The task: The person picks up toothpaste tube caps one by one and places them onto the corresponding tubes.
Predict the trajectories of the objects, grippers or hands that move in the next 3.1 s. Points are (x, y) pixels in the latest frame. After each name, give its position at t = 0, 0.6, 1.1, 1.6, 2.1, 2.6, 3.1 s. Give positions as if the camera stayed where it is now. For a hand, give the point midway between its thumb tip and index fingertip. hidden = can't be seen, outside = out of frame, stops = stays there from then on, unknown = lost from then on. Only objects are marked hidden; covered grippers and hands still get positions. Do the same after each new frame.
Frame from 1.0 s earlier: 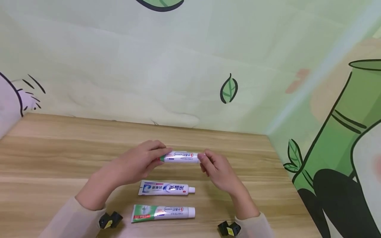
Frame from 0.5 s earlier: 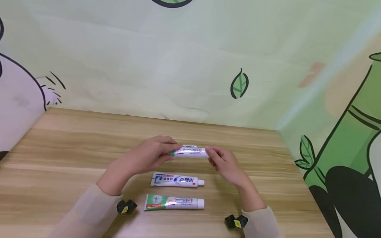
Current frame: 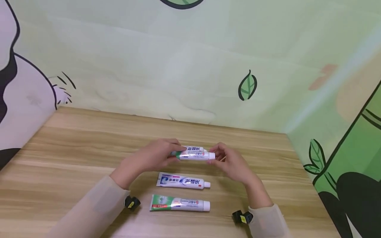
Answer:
green and white toothpaste tube: (189, 155) (187, 162) (187, 165) stops
left hand: (182, 153) (182, 159) (180, 162) (179, 162) (179, 162) (178, 147) (179, 146)
right hand: (205, 155) (203, 163) (203, 166) (202, 166) (201, 165) (208, 155) (211, 151)

